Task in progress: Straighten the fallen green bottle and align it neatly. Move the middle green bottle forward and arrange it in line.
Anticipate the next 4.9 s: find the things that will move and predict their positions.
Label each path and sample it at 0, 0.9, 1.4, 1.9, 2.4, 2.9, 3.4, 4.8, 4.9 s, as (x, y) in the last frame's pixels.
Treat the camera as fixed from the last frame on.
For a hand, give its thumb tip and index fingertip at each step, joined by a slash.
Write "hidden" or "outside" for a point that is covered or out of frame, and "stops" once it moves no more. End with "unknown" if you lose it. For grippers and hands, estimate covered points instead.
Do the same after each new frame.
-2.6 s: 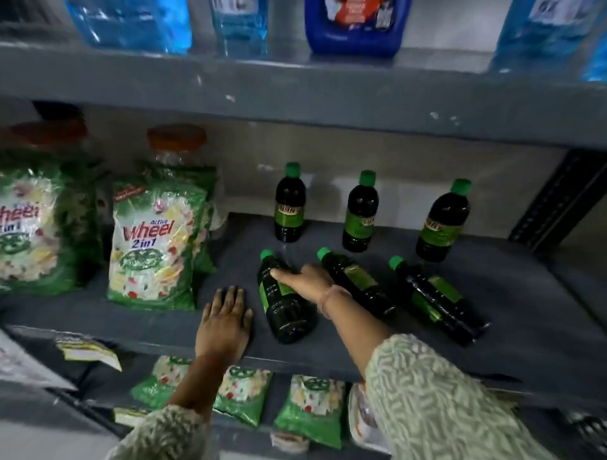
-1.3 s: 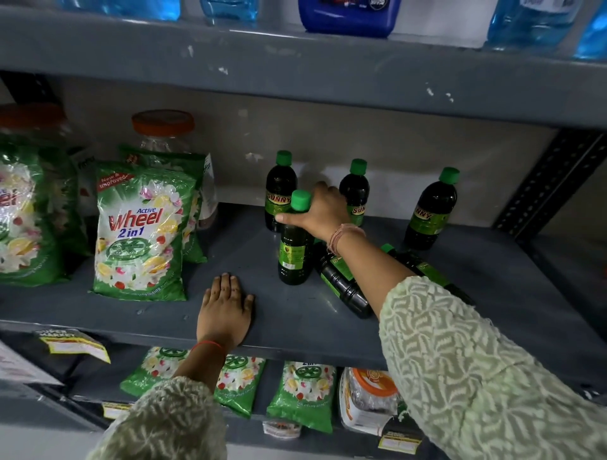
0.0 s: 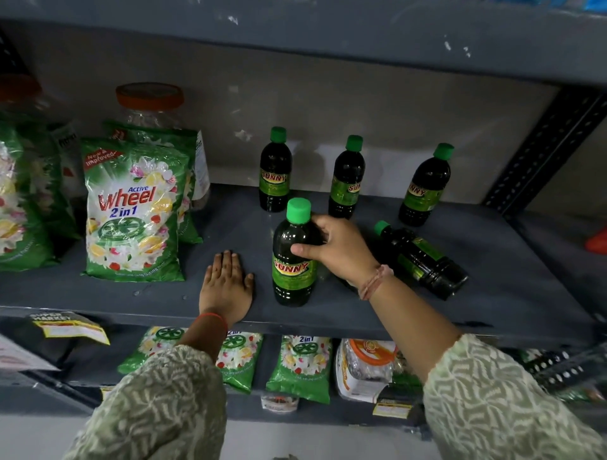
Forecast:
dark bottle with green cap: hidden (343, 221) (358, 217) (353, 216) (349, 215) (349, 215) (347, 220) (349, 250) (348, 253)
left hand: (248, 270)/(231, 250) (249, 269)/(236, 248) (251, 269)/(239, 247) (250, 270)/(237, 249) (254, 270)/(244, 248) stops
right hand: (289, 251)/(293, 221) (327, 227)/(346, 220) (340, 195)/(366, 189) (343, 204)/(352, 190) (342, 198)/(360, 180) (344, 206)/(358, 178) (332, 259)/(347, 240) (352, 291)/(348, 252) (342, 296)/(347, 252)

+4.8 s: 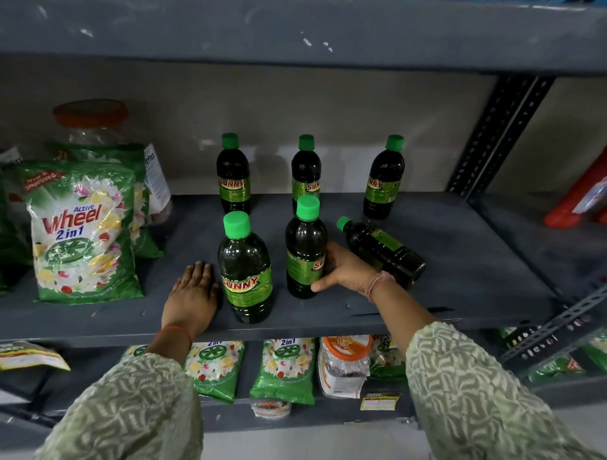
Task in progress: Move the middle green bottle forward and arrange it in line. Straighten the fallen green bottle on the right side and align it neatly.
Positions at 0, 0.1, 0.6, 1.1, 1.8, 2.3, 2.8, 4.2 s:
dark bottle with green cap: (306, 249) (307, 252) (309, 260) (309, 252) (305, 268) stops
dark bottle with green cap: (382, 251) (382, 251) (382, 251) (382, 251) (379, 249) (366, 220) (366, 220) (362, 223)
left hand: (213, 283)/(206, 259) (213, 282)/(206, 259) (215, 282)/(206, 260) (217, 270)/(208, 249) (214, 282)/(207, 260) stops
right hand: (311, 290)/(305, 251) (301, 295)/(305, 252) (288, 307)/(318, 268) (289, 297)/(316, 261) (357, 265)/(372, 243) (343, 233)/(381, 207) (347, 201)/(382, 182) (350, 199)/(367, 180)

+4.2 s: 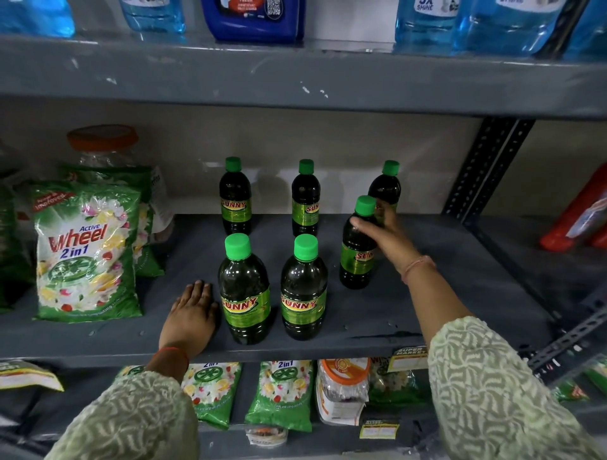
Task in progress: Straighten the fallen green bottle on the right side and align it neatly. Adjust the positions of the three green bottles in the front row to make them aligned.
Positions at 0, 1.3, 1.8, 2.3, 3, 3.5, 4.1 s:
dark bottle with green cap: (244, 292) (244, 292) (244, 292) (244, 292) (244, 292) (243, 291) (212, 293)
dark bottle with green cap: (303, 289) (303, 289) (303, 289) (300, 289) (325, 291) stops
dark bottle with green cap: (359, 245) (365, 287) (364, 286) (385, 287) (442, 287) (449, 289) (449, 289)
left hand: (213, 301)/(206, 277) (213, 303)/(206, 280) (270, 369)/(252, 352) (320, 335)/(285, 322) (345, 340)/(306, 318) (271, 341)/(227, 301) (239, 342)/(205, 313)
right hand: (347, 222)/(364, 203) (345, 336)/(369, 307) (340, 340)/(373, 297) (366, 336)/(394, 307) (416, 336)/(443, 302) (319, 354)/(345, 299) (311, 342)/(335, 300)

